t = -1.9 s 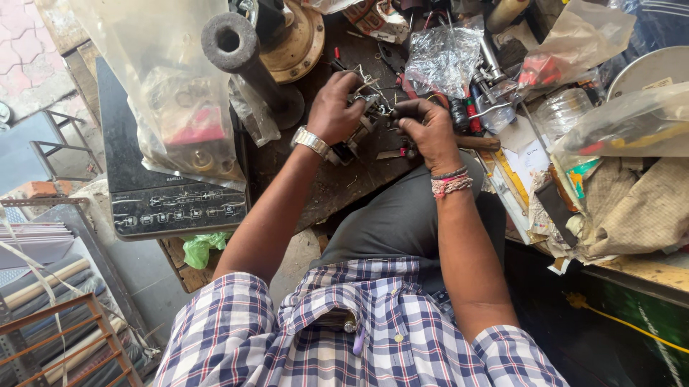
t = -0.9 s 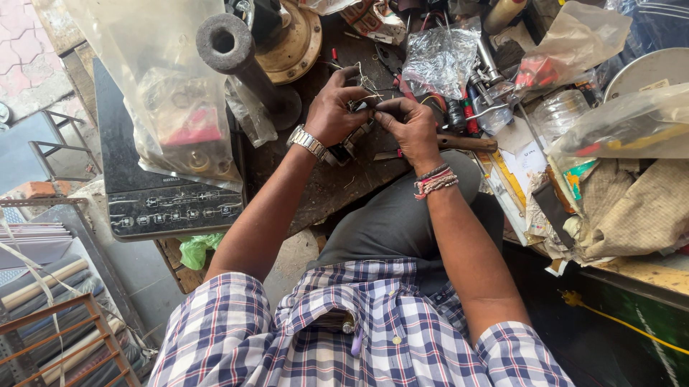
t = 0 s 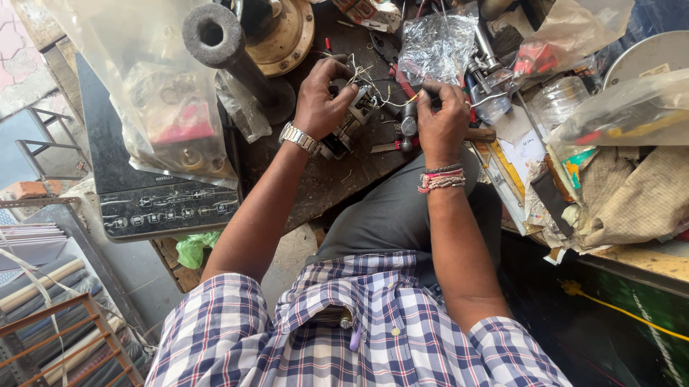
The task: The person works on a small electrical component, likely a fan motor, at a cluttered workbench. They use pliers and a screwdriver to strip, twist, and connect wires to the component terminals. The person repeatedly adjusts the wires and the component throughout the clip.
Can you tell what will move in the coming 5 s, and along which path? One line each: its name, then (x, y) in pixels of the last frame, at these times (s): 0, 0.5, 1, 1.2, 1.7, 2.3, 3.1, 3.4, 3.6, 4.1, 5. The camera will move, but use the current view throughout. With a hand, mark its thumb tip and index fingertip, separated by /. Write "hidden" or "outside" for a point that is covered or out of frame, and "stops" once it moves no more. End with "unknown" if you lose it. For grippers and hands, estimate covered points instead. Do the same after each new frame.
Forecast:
left hand: (355, 86)/(346, 75) (350, 90)/(345, 76) (347, 95)/(347, 78) (350, 96)/(348, 79) (360, 103)/(359, 88) (354, 101)/(352, 97) (353, 99)/(351, 93) (354, 98)/(352, 93) (357, 102)/(355, 92) (354, 98)/(353, 90) (338, 84)/(341, 75)
right hand: (424, 94)/(427, 88) (386, 116)/(385, 115) (391, 102)/(393, 97) (399, 94)/(405, 82) (374, 102)/(380, 85) (365, 108)/(369, 86) (363, 102)/(363, 92) (366, 101)/(364, 91) (367, 101)/(367, 92) (388, 86)/(389, 79) (388, 96)/(388, 89)

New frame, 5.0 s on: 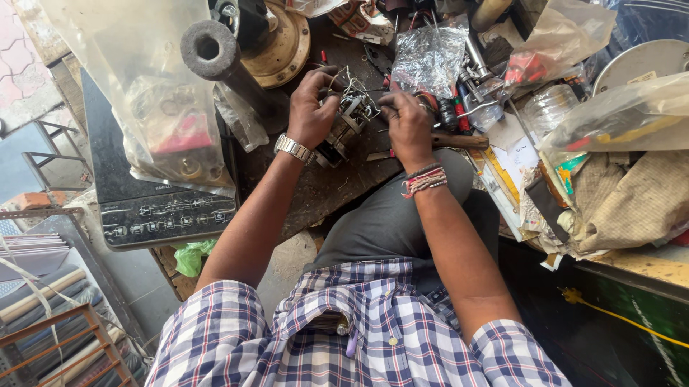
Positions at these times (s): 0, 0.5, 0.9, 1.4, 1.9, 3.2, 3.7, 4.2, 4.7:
left hand: (335, 95)/(338, 87) (341, 103)/(341, 95) (341, 103)/(341, 96) (342, 104)/(344, 97) (347, 111)/(351, 97) (349, 118)/(350, 100) (348, 112)/(353, 97) stops
right hand: (384, 106)/(384, 99) (381, 105)/(380, 97) (389, 106)/(384, 99) (387, 112)/(383, 104) (376, 108)/(371, 101) (376, 109)/(369, 99) (382, 97)/(381, 93) (393, 97)/(393, 93) (381, 108)/(383, 93)

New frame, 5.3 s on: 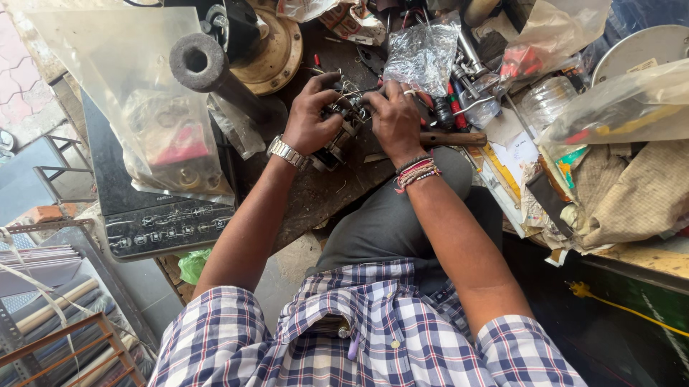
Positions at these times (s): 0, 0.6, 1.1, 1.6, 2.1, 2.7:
left hand: (338, 116)/(346, 103) (349, 126)/(344, 105) (338, 113)/(339, 103) (347, 117)/(340, 110) (351, 118)/(349, 104) (350, 123)/(354, 107)
right hand: (371, 104)/(364, 98) (366, 107)/(364, 98) (363, 109)/(361, 102) (386, 99)/(385, 93) (399, 101)/(405, 85) (368, 108)/(368, 97)

